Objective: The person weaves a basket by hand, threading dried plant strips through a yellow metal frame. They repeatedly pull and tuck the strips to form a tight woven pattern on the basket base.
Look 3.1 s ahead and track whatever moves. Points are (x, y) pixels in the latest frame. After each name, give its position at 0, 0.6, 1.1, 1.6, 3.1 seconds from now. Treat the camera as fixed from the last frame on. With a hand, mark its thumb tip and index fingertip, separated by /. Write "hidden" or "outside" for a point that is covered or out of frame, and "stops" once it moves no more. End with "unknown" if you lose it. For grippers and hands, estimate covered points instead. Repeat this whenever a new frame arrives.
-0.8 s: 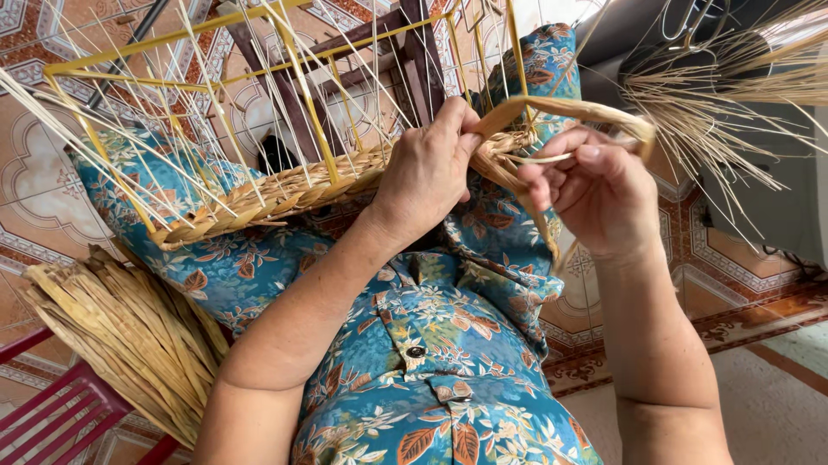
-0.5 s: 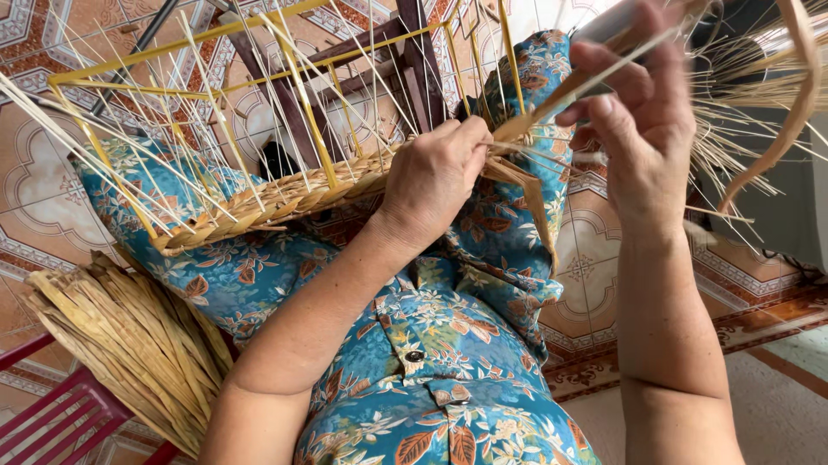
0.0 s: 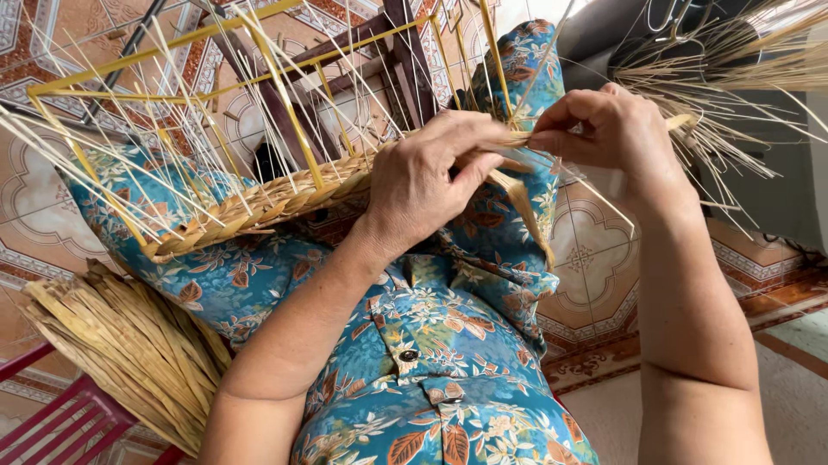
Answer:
dried plant weaving strip: (608, 129) (565, 118) (559, 137) (605, 120) hidden
dried plant weaving strip: (521, 203) (492, 172) (591, 87) (612, 28) (627, 101)
left hand: (486, 151)/(486, 135) (481, 142)/(467, 127) (497, 135)/(485, 129) (478, 119)/(473, 110) (494, 119)/(484, 120)
right hand: (534, 142)/(542, 130) (492, 193)/(511, 163) (559, 118)/(567, 96) (490, 164)/(509, 149) (562, 125)/(543, 132)

